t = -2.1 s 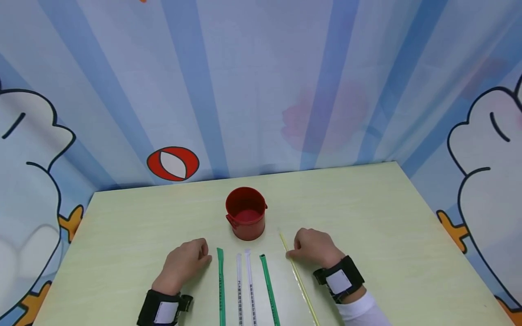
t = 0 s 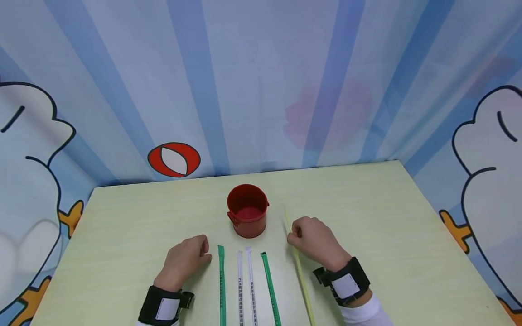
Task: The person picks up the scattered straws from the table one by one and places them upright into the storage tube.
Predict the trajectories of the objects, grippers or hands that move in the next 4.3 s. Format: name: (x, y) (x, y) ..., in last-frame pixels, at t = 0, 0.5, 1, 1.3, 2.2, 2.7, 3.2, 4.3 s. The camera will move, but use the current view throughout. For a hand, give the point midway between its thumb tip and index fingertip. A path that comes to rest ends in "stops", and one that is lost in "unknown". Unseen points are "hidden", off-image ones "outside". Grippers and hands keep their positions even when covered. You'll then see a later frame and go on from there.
yellow straw: (299, 268) (303, 261) (302, 252) (300, 243) (296, 227) (292, 216) (289, 206) (293, 182)
right hand: (294, 234) (300, 224) (298, 218) (297, 213) (293, 197) (291, 190) (291, 182) (300, 167)

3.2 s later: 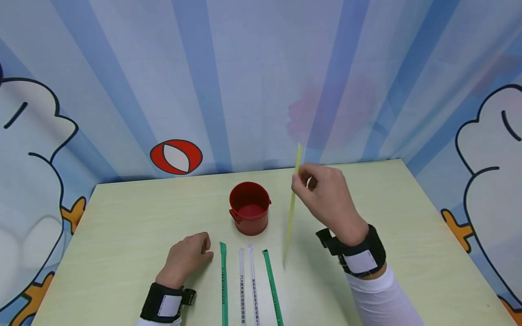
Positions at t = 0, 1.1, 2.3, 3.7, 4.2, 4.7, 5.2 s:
yellow straw: (292, 205) (296, 181) (285, 172) (271, 187) (273, 189) (277, 188) (276, 185)
right hand: (294, 180) (303, 166) (290, 163) (273, 181) (274, 185) (278, 188) (282, 209)

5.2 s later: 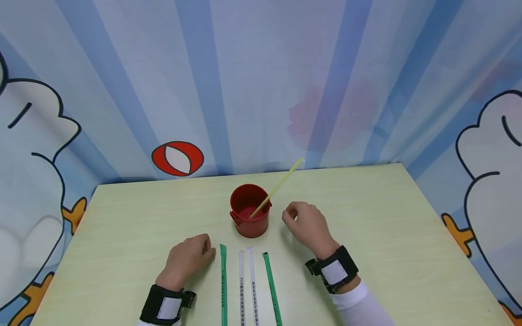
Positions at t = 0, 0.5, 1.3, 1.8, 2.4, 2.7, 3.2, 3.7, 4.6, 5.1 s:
green wrapped straw: (224, 289) (224, 289) (224, 289) (224, 289) (220, 290) (217, 288) (216, 286) (214, 283) (213, 278) (213, 274)
left hand: (214, 246) (218, 246) (223, 253) (224, 254) (224, 255) (222, 253) (218, 248) (215, 243) (211, 234) (210, 230)
right hand: (283, 212) (284, 230) stops

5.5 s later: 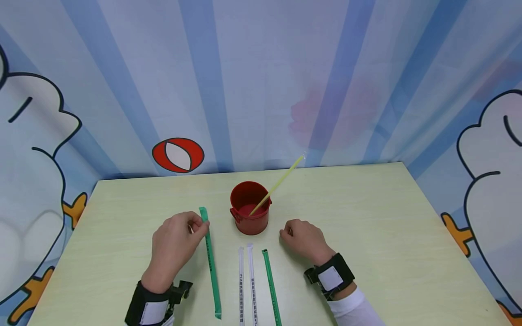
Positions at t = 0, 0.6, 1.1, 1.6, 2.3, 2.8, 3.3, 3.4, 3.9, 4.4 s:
green wrapped straw: (212, 263) (216, 249) (219, 236) (220, 223) (216, 209) (210, 201) (203, 192) (202, 191) (206, 189) (214, 190)
left hand: (209, 222) (212, 211) (212, 203) (210, 196) (202, 187) (192, 184) (185, 179) (185, 179) (190, 180) (201, 181)

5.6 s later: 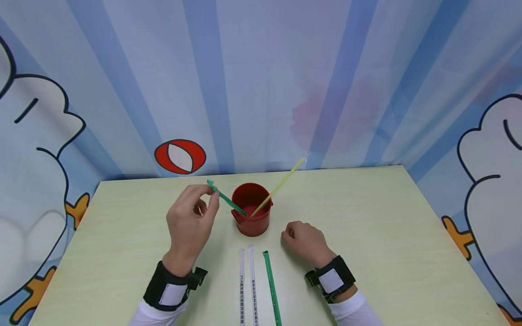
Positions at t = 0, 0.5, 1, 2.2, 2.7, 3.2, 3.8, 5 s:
left hand: (219, 189) (225, 195) (226, 197) (217, 210) (217, 222) (217, 235) (216, 243) (217, 244)

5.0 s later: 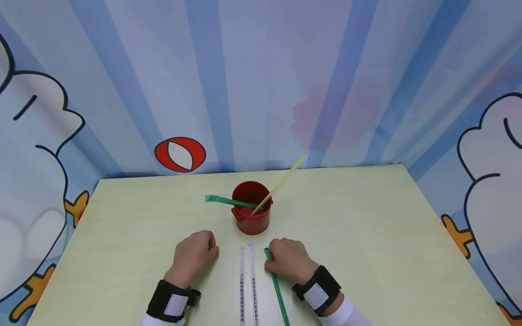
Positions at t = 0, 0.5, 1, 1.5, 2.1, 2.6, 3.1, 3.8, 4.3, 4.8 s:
green wrapped straw: (278, 292) (280, 287) (279, 278) (283, 272) (283, 265) (284, 255) (285, 244) (284, 225) (287, 212) (287, 199)
right hand: (272, 257) (273, 250) (276, 240) (280, 231) (284, 225) (285, 216) (286, 208) (287, 194) (291, 184) (294, 176)

